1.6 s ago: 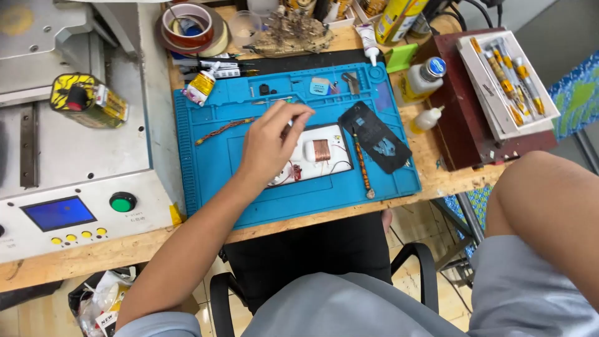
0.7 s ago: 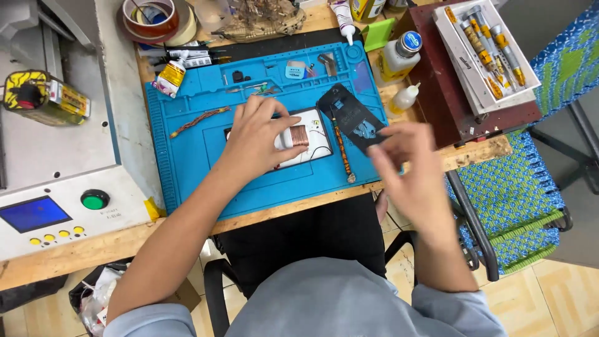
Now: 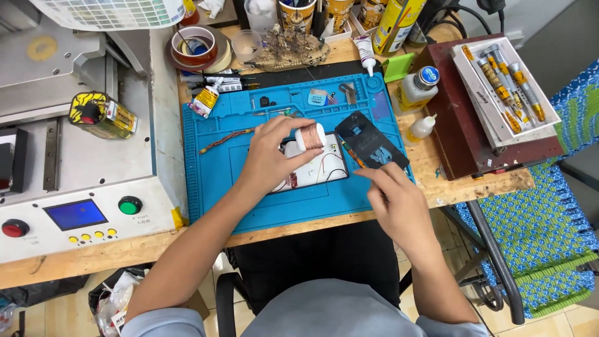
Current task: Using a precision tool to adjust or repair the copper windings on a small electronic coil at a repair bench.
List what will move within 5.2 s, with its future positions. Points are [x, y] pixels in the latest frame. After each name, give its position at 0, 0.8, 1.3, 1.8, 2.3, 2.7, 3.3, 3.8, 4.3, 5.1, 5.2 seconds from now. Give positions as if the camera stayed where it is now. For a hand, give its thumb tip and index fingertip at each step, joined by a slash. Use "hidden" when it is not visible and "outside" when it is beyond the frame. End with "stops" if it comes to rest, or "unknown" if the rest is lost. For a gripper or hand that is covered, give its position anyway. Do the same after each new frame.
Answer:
white earbud case wound with copper wire: [311, 138] [301, 126] [299, 126] [296, 128] [299, 128] [299, 137] [302, 143] [301, 144] [302, 143] [302, 139] [301, 138]
precision knife with orange patterned handle: [357, 159] [453, 189] [430, 184] [420, 186] [449, 156] [395, 122] [392, 139] [390, 136] [390, 138] [376, 118] [372, 123]
left hand: [318, 152]/[314, 122] [315, 141]/[304, 110] [313, 140]/[302, 110] [309, 143]/[300, 114] [312, 143]/[303, 113] [312, 157]/[307, 121] [315, 161]/[313, 125] [315, 160]/[314, 126] [317, 160]/[314, 125] [313, 154]/[313, 124] [312, 153]/[310, 122]
right hand: [373, 183]/[357, 175] [457, 177]/[445, 161] [413, 169]/[405, 169] [402, 169]/[397, 167] [418, 147]/[416, 141] [366, 132]/[348, 131] [361, 147]/[349, 143] [355, 146]/[342, 141] [354, 146]/[342, 142] [357, 120]/[358, 114] [343, 142]/[359, 117]

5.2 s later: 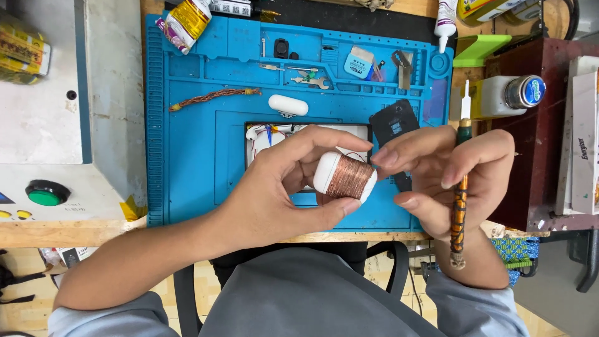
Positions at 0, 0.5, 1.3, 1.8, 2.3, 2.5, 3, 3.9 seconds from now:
white earbud case wound with copper wire: [345, 177] [350, 183] [348, 182] [342, 178] [338, 177] [337, 176] [334, 166] [345, 113]
precision knife with orange patterned handle: [461, 180] [455, 184] [448, 186] [435, 184] [431, 185] [430, 184] [435, 179] [273, 270]
left hand: [357, 207]/[366, 152] [359, 213]/[370, 163] [358, 210]/[368, 163] [353, 199]/[360, 162] [351, 197]/[357, 163] [350, 197]/[356, 163] [346, 185]/[351, 153] [352, 120]/[359, 87]
right hand: [408, 198]/[451, 171] [389, 199]/[449, 186] [379, 196]/[435, 188] [370, 196]/[422, 186] [369, 197]/[418, 185] [368, 194]/[416, 181] [387, 181]/[414, 156] [236, 279]/[207, 277]

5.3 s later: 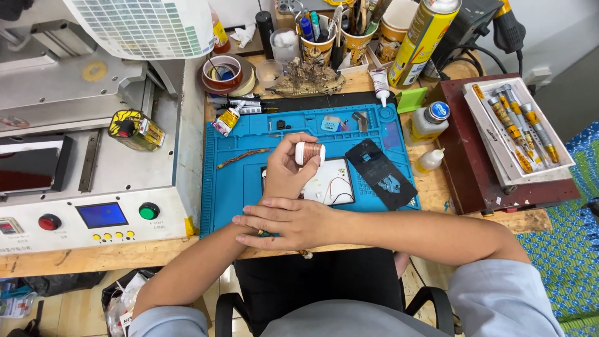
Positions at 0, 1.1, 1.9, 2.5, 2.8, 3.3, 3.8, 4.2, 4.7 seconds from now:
precision knife with orange patterned handle: [279, 240] [278, 241] [278, 240] [278, 237] [278, 239] [280, 238] [365, 247] [432, 214] [424, 214]
right hand: [259, 241]/[235, 240] [259, 239]/[234, 239] [260, 240]/[234, 239] [259, 238]/[236, 238] [258, 239]/[236, 237] [258, 235]/[237, 235] [316, 221]/[305, 204] [408, 190]/[409, 191] [397, 193]/[397, 196]

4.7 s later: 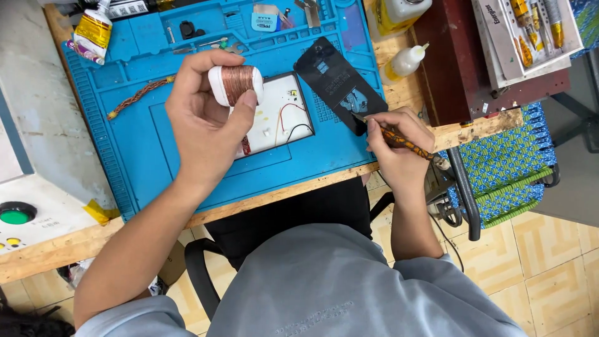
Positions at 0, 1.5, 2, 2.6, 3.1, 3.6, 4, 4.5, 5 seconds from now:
white earbud case wound with copper wire: [236, 85] [247, 118] [246, 118] [247, 117] [254, 120] stops
precision knife with orange patterned handle: [402, 141] [372, 128] [386, 136] [370, 133] [356, 91] [341, 97] [340, 100] [337, 101] [338, 105]
left hand: [251, 92]/[235, 64] [264, 135]/[254, 97] [264, 135]/[254, 97] [266, 134]/[255, 96] [271, 137]/[264, 99] [276, 140]/[272, 102] stops
right hand: [369, 118]/[369, 121] [321, 149]/[304, 126] [331, 149]/[319, 129] [316, 146]/[304, 123] [327, 95]/[323, 84] [296, 118]/[319, 98] [295, 121]/[317, 104] [292, 121]/[313, 106] [291, 122]/[309, 107]

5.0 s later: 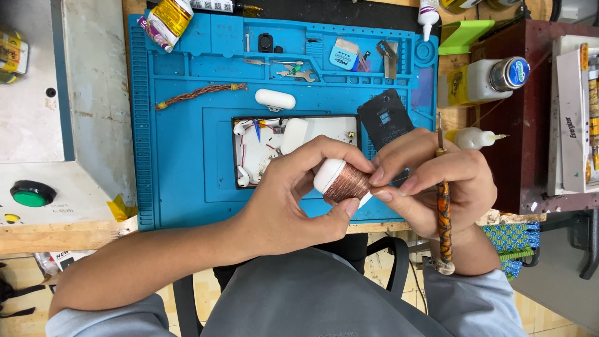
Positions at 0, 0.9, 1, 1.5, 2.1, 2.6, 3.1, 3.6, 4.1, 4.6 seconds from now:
white earbud case wound with copper wire: [343, 183] [339, 186] [338, 186] [339, 181] [336, 180] [335, 179] [322, 154] [326, 113] [324, 132] [334, 136]
precision knife with orange patterned handle: [444, 197] [437, 203] [436, 201] [443, 203] [432, 198] [431, 199] [485, 192] [295, 316] [255, 275] [259, 250]
left hand: [356, 206]/[367, 169] [356, 206]/[364, 175] [355, 206]/[364, 174] [355, 202]/[360, 169] [357, 196]/[360, 168] [356, 196]/[361, 168] [339, 162]/[344, 140] [335, 114]/[344, 93] [337, 128]/[343, 107] [343, 136]/[338, 120]
right hand: [377, 192]/[408, 186] [375, 198]/[406, 196] [374, 198]/[404, 196] [418, 198]/[402, 184] [368, 188]/[394, 183] [366, 189]/[393, 181] [520, 179]/[478, 73] [240, 318]/[214, 308] [207, 287]/[179, 273] [220, 255]/[196, 263]

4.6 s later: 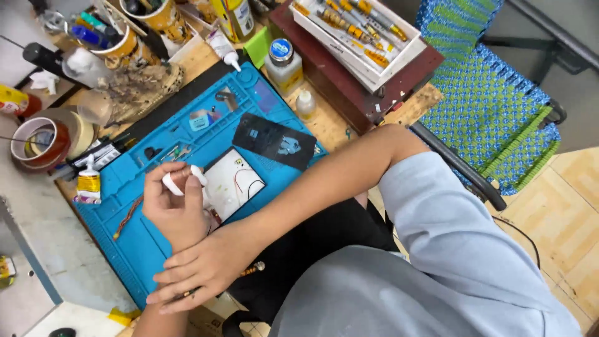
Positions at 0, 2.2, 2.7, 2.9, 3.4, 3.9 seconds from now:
white earbud case wound with copper wire: [184, 181] [162, 189] [163, 187] [163, 187] [163, 185] [162, 181]
precision knife with orange patterned handle: [215, 283] outside outside [263, 4] outside outside
left hand: [189, 177]/[179, 171] [171, 183]/[157, 172] [176, 182]/[162, 173] [177, 181]/[164, 172] [175, 180]/[162, 171] [176, 175]/[161, 167]
right hand: [187, 304]/[162, 318] outside [273, 4]/[284, 4] [270, 3]/[280, 3] outside outside

